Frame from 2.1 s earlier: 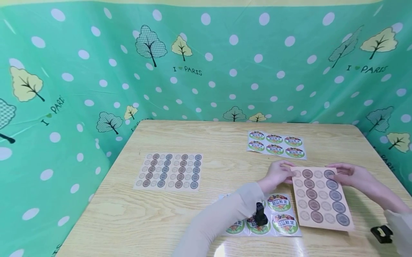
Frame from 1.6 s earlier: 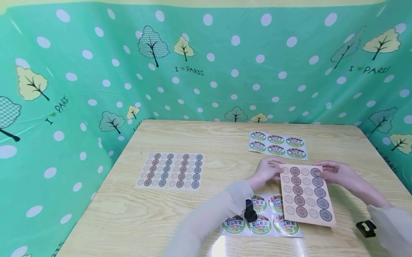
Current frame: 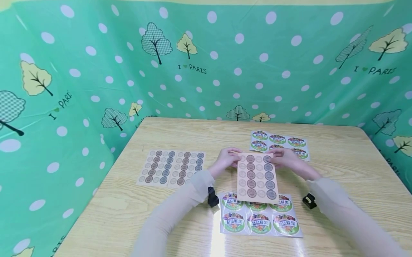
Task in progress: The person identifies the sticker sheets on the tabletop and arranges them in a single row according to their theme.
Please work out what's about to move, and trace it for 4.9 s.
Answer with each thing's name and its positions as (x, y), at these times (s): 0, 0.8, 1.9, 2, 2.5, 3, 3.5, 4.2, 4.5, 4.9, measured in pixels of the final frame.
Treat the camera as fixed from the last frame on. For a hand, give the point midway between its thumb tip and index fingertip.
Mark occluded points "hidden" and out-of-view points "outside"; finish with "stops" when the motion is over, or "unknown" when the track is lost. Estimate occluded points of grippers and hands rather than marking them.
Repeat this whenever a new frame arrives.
kraft sheet of round stickers: (257, 177) (233, 169) (221, 169) (221, 169) (219, 170) stops
left hand: (240, 156) (219, 150) (208, 150) (208, 150) (207, 152) (207, 152) (207, 151) (211, 157) (214, 162) (216, 171)
right hand: (266, 157) (243, 152) (231, 153) (231, 154) (230, 156) (229, 156) (230, 155) (239, 157) (243, 163) (252, 171)

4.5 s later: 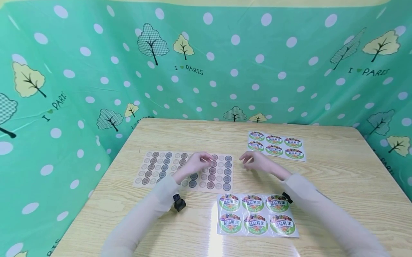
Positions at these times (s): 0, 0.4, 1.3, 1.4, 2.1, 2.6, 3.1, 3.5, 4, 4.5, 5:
left hand: (211, 163) (213, 172) (218, 189) (218, 190) (220, 197) (220, 200) (221, 203) stops
right hand: (240, 164) (249, 172) (270, 191) (271, 193) (276, 198) (277, 201) (277, 205) stops

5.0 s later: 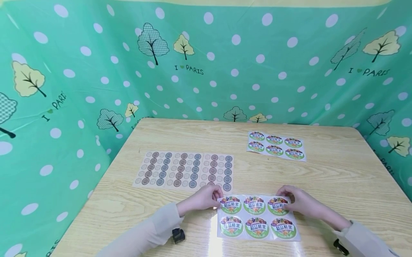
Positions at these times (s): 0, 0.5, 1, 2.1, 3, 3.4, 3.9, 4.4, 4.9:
white sheet of fruit stickers: (257, 216) (258, 217) (259, 217) (268, 203) (271, 190) (272, 186) (271, 183) stops
left hand: (219, 205) (221, 205) (223, 202) (231, 188) (235, 175) (236, 171) (237, 167) stops
right hand: (278, 205) (280, 204) (281, 201) (292, 189) (296, 176) (298, 172) (297, 169) (295, 169) (293, 169)

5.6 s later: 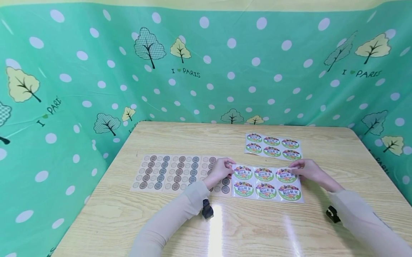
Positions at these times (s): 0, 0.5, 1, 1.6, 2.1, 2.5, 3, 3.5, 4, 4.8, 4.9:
left hand: (233, 169) (233, 169) (234, 169) (233, 166) (238, 160) (242, 156) (244, 151) (245, 148) stops
right hand: (289, 171) (289, 171) (289, 172) (292, 169) (295, 162) (296, 155) (297, 147) stops

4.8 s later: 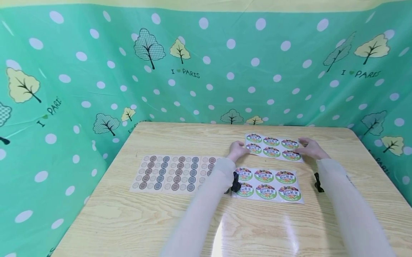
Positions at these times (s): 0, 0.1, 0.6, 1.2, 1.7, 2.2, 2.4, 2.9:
right hand: (296, 145) (296, 145) (295, 145) (295, 146) (297, 146) (303, 146) (306, 147) unknown

